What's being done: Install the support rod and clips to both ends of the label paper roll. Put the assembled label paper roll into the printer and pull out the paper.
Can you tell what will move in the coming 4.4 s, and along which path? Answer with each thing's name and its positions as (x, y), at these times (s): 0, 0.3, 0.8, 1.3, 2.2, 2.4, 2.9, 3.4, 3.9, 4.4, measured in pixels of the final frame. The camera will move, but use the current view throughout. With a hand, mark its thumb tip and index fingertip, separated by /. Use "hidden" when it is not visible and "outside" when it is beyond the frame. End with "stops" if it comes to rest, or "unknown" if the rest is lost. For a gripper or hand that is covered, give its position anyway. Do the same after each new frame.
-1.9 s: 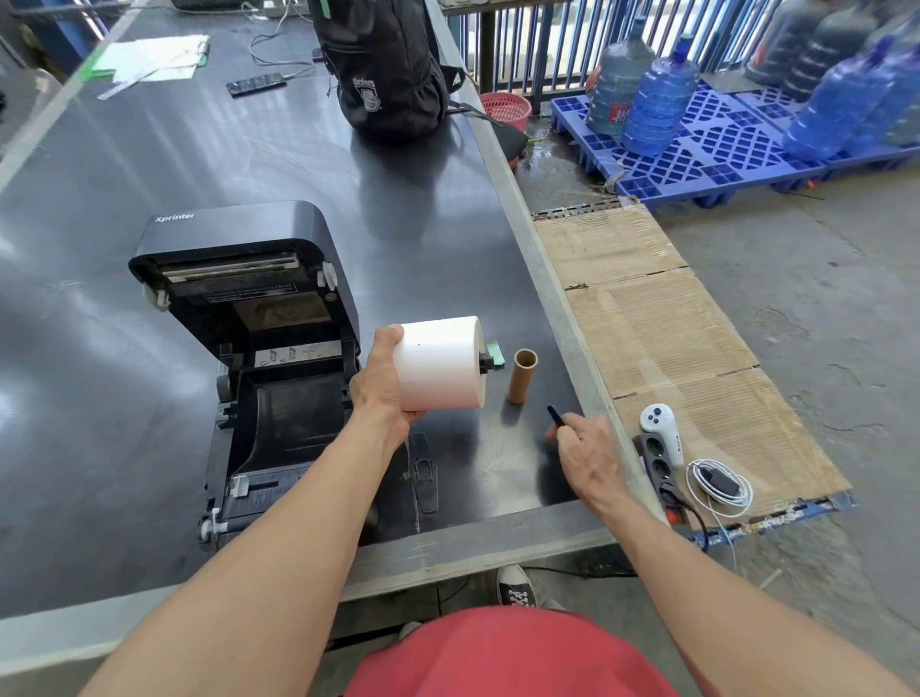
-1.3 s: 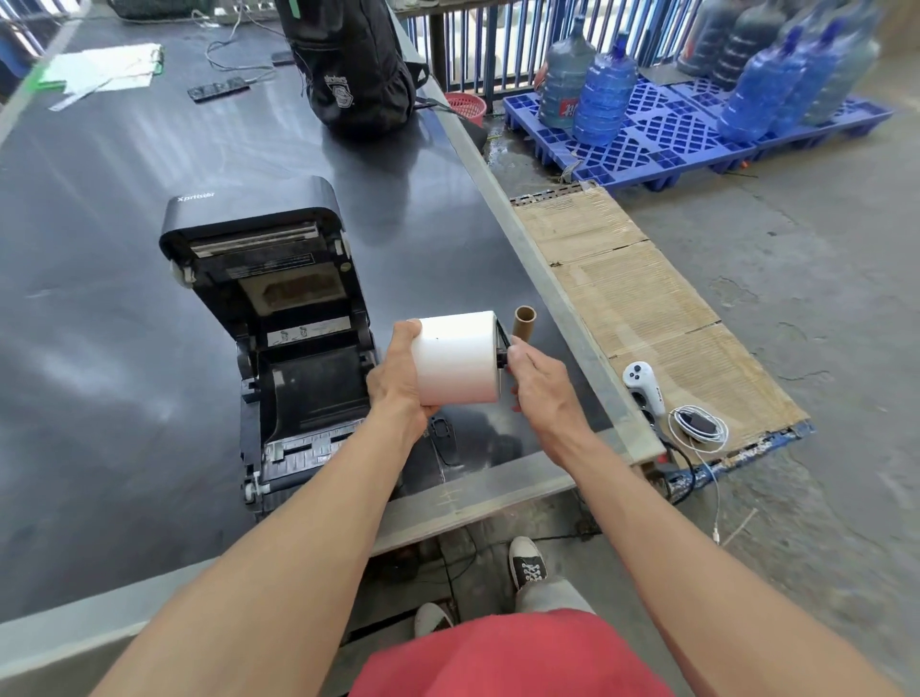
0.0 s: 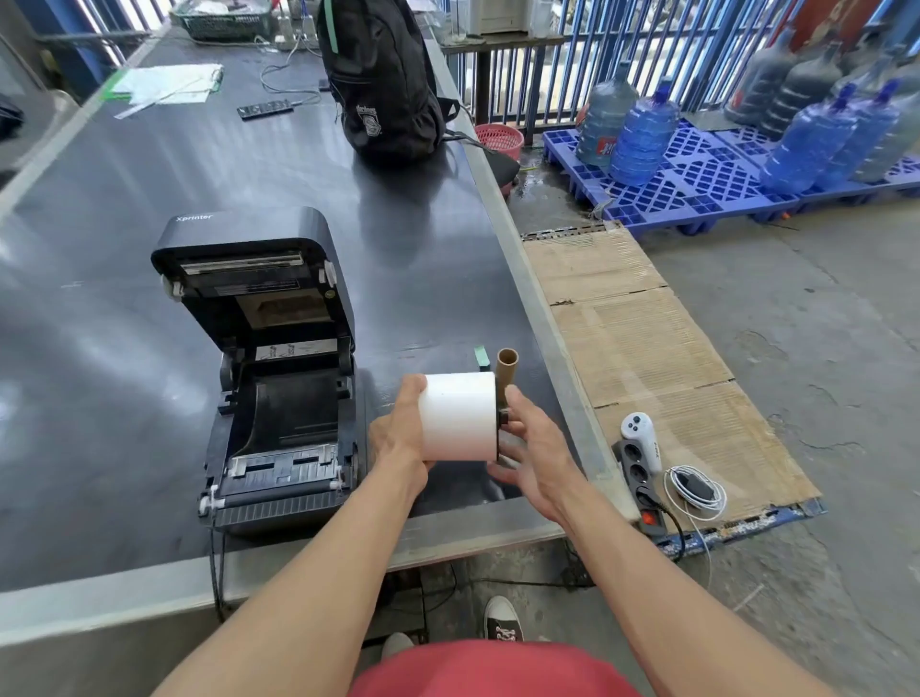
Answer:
white label paper roll: (459, 417) (468, 421) (497, 431) (499, 424) (429, 396) (424, 391) (403, 385) (347, 374) (282, 399) (264, 384)
black support rod: (503, 417) (480, 424) (443, 435) (447, 427) (376, 403) (369, 398) (345, 387) (405, 369) hidden hidden
black roll clip: (499, 430) hidden hidden hidden hidden hidden hidden (399, 360) (337, 388) (323, 376)
black roll clip: hidden hidden hidden (430, 443) (368, 397) (361, 397) (354, 389) hidden hidden hidden
left hand: (426, 380)/(427, 403) (441, 387)/(442, 409) (419, 435)/(403, 433) (421, 467)/(416, 468) (359, 405)/(356, 388) (346, 405)/(357, 387) (353, 393)/(351, 374) (310, 363)/(329, 362) (239, 388)/(253, 382) (222, 364)/(227, 359)
right hand: (499, 391)/(485, 411) (477, 388)/(503, 411) (507, 402)/(524, 423) (509, 395)/(527, 414) (434, 364)/(461, 382) (429, 359)/(453, 374) (405, 351)/(431, 369) (400, 347)/(399, 362) (343, 382)/(335, 371) (328, 379)/(325, 370)

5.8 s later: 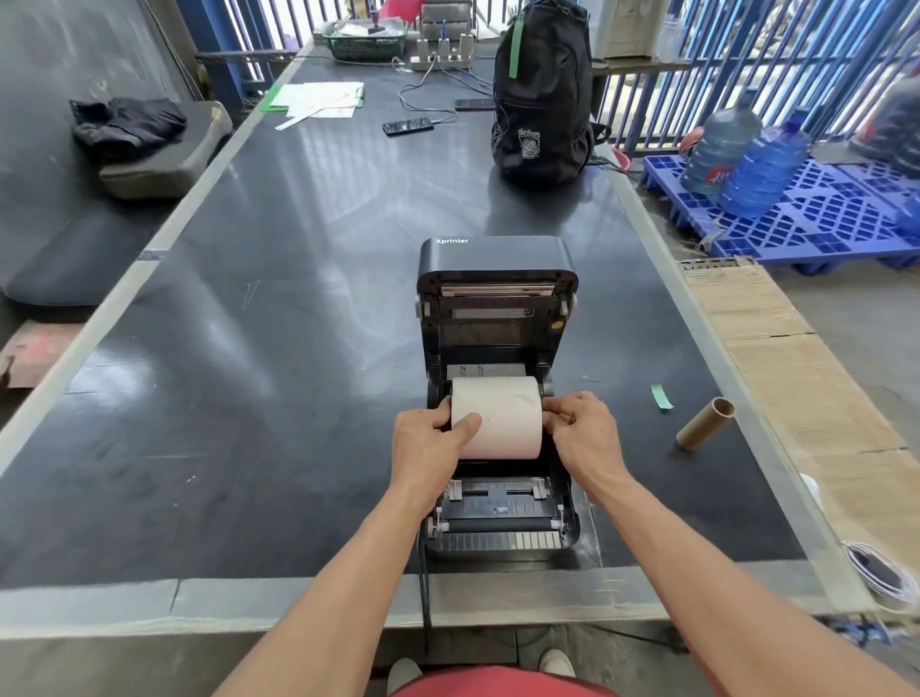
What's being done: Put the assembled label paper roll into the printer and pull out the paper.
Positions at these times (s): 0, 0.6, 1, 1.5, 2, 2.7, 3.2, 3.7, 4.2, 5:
left hand: (474, 416)/(461, 405) (479, 425)/(438, 384) (477, 437)/(473, 384) (462, 463)/(468, 436) (450, 475)/(454, 477) (449, 481)/(466, 486) (459, 501)/(463, 508) (463, 506)/(480, 500) (471, 480)/(469, 498) (454, 493)/(460, 506)
right hand: (546, 413)/(541, 403) (517, 429)/(525, 383) (515, 428)/(516, 391) (521, 458)/(530, 433) (552, 475)/(528, 468) (540, 485)/(520, 483) (541, 503)/(513, 484) (538, 494)/(528, 495) (520, 479)/(521, 489) (505, 505)/(517, 504)

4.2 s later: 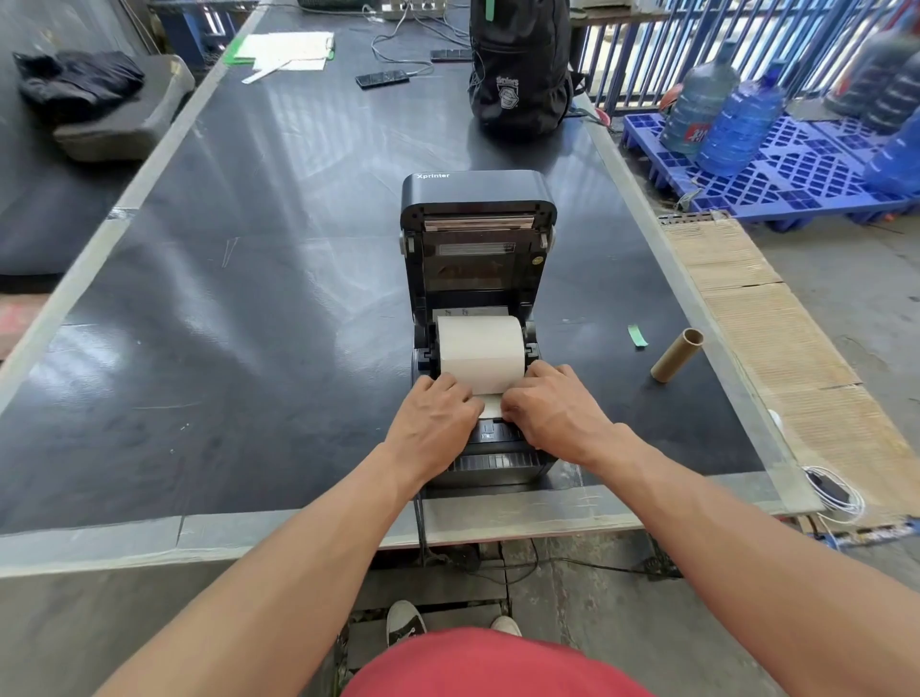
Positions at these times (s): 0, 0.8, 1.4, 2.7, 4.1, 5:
left hand: (460, 409)/(458, 426) (444, 420)/(451, 433) (465, 442)/(464, 457) (434, 486)/(462, 440) (449, 511)/(468, 489) (484, 429)/(471, 437)
right hand: (506, 407)/(507, 417) (492, 430)/(504, 430) (513, 452)/(513, 447) (526, 475)/(531, 472) (529, 472)/(522, 469) (540, 290)/(542, 302)

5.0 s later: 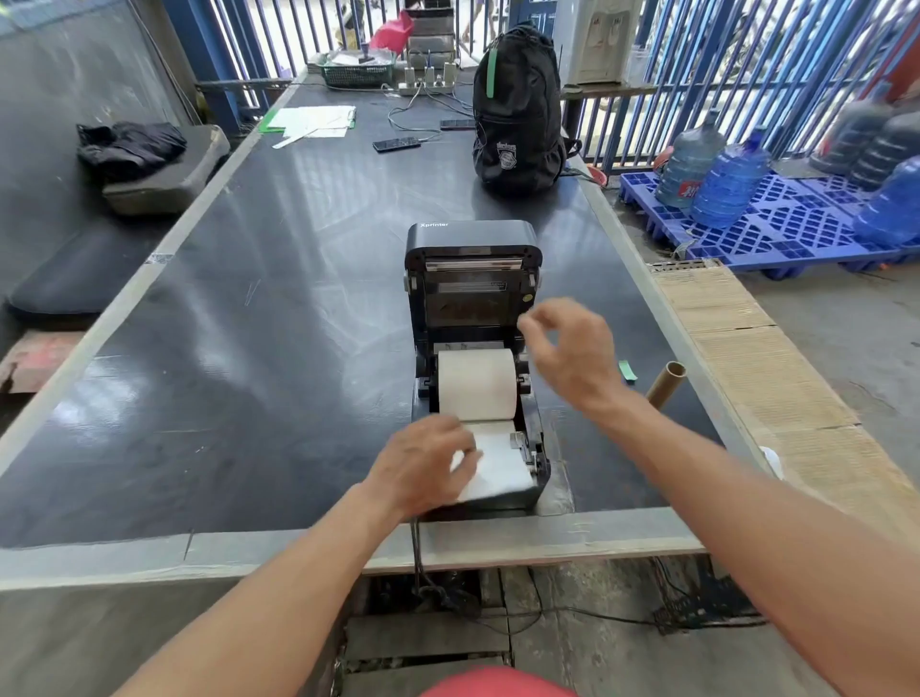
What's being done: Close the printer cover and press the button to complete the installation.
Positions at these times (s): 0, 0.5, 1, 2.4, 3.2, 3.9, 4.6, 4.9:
black label printer cover: (471, 282) (473, 278) (476, 286) (477, 403) stops
left hand: (476, 449)/(464, 457) (435, 253)/(414, 277) (476, 389)/(403, 281) (451, 474)/(425, 449) (419, 445)/(401, 449) stops
right hand: (526, 321)/(527, 331) (521, 248)/(532, 273) (501, 337)/(548, 282) (531, 436)/(548, 438) (538, 438)/(549, 455) stops

